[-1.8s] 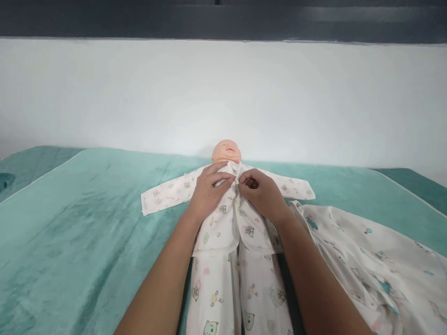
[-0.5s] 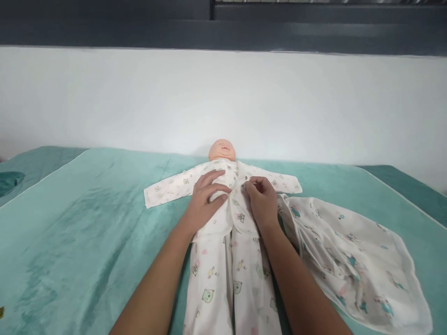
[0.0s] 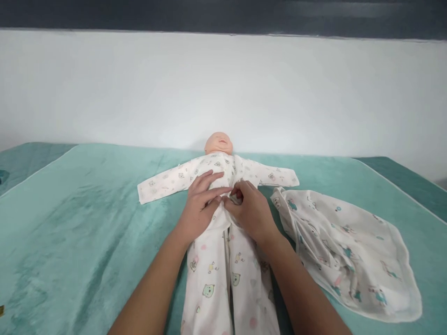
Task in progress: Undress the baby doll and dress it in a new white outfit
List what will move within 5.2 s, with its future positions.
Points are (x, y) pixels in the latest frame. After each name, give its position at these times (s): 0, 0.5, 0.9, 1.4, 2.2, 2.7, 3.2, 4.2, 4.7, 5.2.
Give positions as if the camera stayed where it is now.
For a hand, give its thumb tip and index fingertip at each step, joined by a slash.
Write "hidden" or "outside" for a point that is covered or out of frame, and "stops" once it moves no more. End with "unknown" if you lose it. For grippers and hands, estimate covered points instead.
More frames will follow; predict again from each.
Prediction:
white printed baby shirt: (228, 188) (229, 190) (228, 191) (228, 191) (227, 187) (245, 183) (256, 186) (169, 203) (179, 203) (179, 200)
left hand: (218, 197)/(234, 193) (220, 198)/(233, 191) (222, 198)/(233, 189) (222, 198)/(232, 193) (217, 197)/(218, 202) (182, 191)/(178, 186) (150, 189)/(142, 185) (191, 174)/(198, 164) (178, 170)/(186, 167) (171, 173)/(181, 168)
right hand: (227, 199)/(235, 199) (236, 201)/(240, 203) (236, 196)/(235, 195) (236, 193)/(235, 192) (251, 187)/(255, 189) (250, 193)/(254, 190) (277, 190)/(274, 180) (249, 184)/(243, 167) (257, 185)/(256, 166) (260, 182)/(261, 168)

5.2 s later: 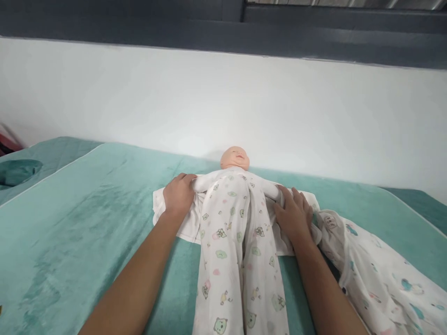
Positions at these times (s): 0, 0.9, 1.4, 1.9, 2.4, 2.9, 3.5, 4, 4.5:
baby doll: (235, 186) (235, 186) (238, 182) (261, 194) (256, 197) (254, 199) (251, 200) (251, 200) (248, 200)
white printed baby shirt: (192, 212) (192, 220) (193, 220) (209, 215) (207, 217) (204, 215) (201, 216) (198, 216) (197, 218)
left hand: (188, 183)/(197, 179) (193, 195)/(194, 181) (192, 193)/(193, 181) (186, 195)/(191, 179) (190, 194)/(195, 181) (191, 187)/(185, 186) (184, 188)/(190, 184) (186, 193)/(190, 186) (191, 192)/(185, 174)
right hand: (277, 204)/(279, 188) (222, 196)/(212, 188) (199, 190)/(198, 188) (220, 182)/(221, 176) (215, 187)/(214, 181) (212, 185)/(212, 179) (212, 185)/(213, 179) (213, 185)/(212, 180) (208, 188)/(210, 181)

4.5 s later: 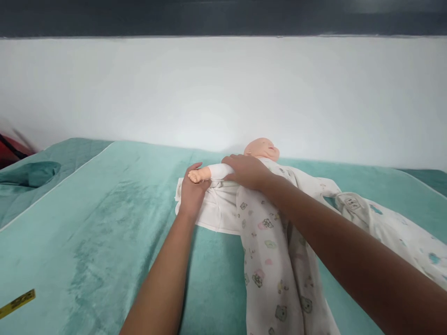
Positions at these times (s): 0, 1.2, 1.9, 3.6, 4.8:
baby doll: (264, 188) (262, 177) (267, 177) (254, 181) (254, 206)
white printed baby shirt: (218, 207) (219, 207) (306, 211) (297, 206) (301, 217)
white printed baby pants: (276, 261) (276, 261) (276, 261) (276, 261) (265, 267)
left hand: (210, 182)/(201, 165) (194, 184)/(195, 176) (295, 182)/(293, 181) (278, 171)/(281, 172) (241, 187)/(225, 198)
right hand: (226, 177)/(227, 171) (291, 178)/(288, 169) (300, 175)/(299, 172) (328, 173)/(328, 170) (273, 185)/(291, 191)

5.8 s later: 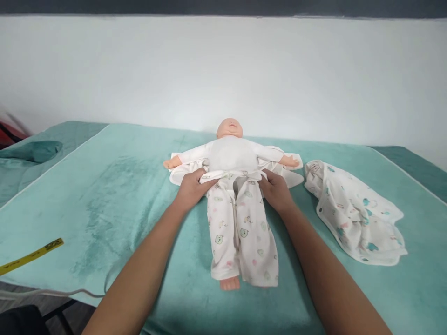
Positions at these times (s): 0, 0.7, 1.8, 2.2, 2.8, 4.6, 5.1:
white printed baby pants: (241, 228) (239, 227) (236, 221) (236, 230) (238, 232) (274, 259) hidden
left hand: (216, 179)/(205, 185) (215, 187)/(203, 192) (220, 204)/(212, 195) (216, 218)/(201, 221) (235, 270)/(227, 220) (252, 180)/(240, 174) unknown
right hand: (256, 175)/(263, 186) (251, 187)/(261, 192) (250, 203)/(255, 200) (252, 215)/(266, 218) (247, 265)/(254, 220) (314, 212)/(301, 177) unknown

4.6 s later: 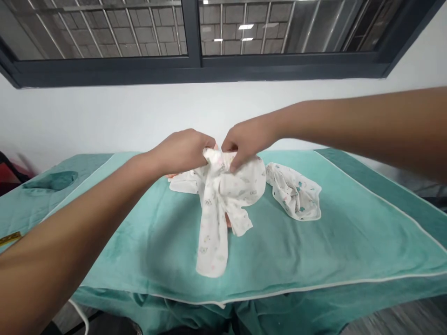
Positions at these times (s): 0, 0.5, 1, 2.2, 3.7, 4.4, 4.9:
baby doll: (222, 177) (222, 177) (222, 177) (222, 177) (216, 170) (183, 161) (155, 159)
white printed baby pants: (225, 197) (230, 183) (205, 163) (204, 184) (182, 204) stops
right hand: (231, 172)/(232, 163) (226, 127)/(242, 127) unknown

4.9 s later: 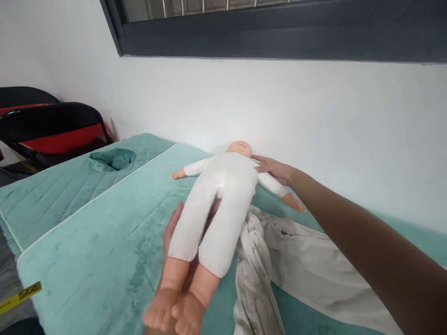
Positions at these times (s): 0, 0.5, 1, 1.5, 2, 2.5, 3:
baby doll: (223, 184) (200, 183) (194, 190) stops
white printed baby shirt: (321, 270) (321, 270) (321, 270) (327, 280) outside hidden hidden
white printed baby pants: (255, 279) (255, 279) (255, 279) outside outside outside hidden
left hand: (185, 203)/(214, 200) (172, 204)/(183, 193) (207, 228)/(205, 213) (250, 246)/(245, 232) outside outside unknown
right hand: (254, 172)/(244, 158) (236, 171)/(230, 155) (273, 204)/(270, 199) (359, 275)/(349, 275) outside unknown

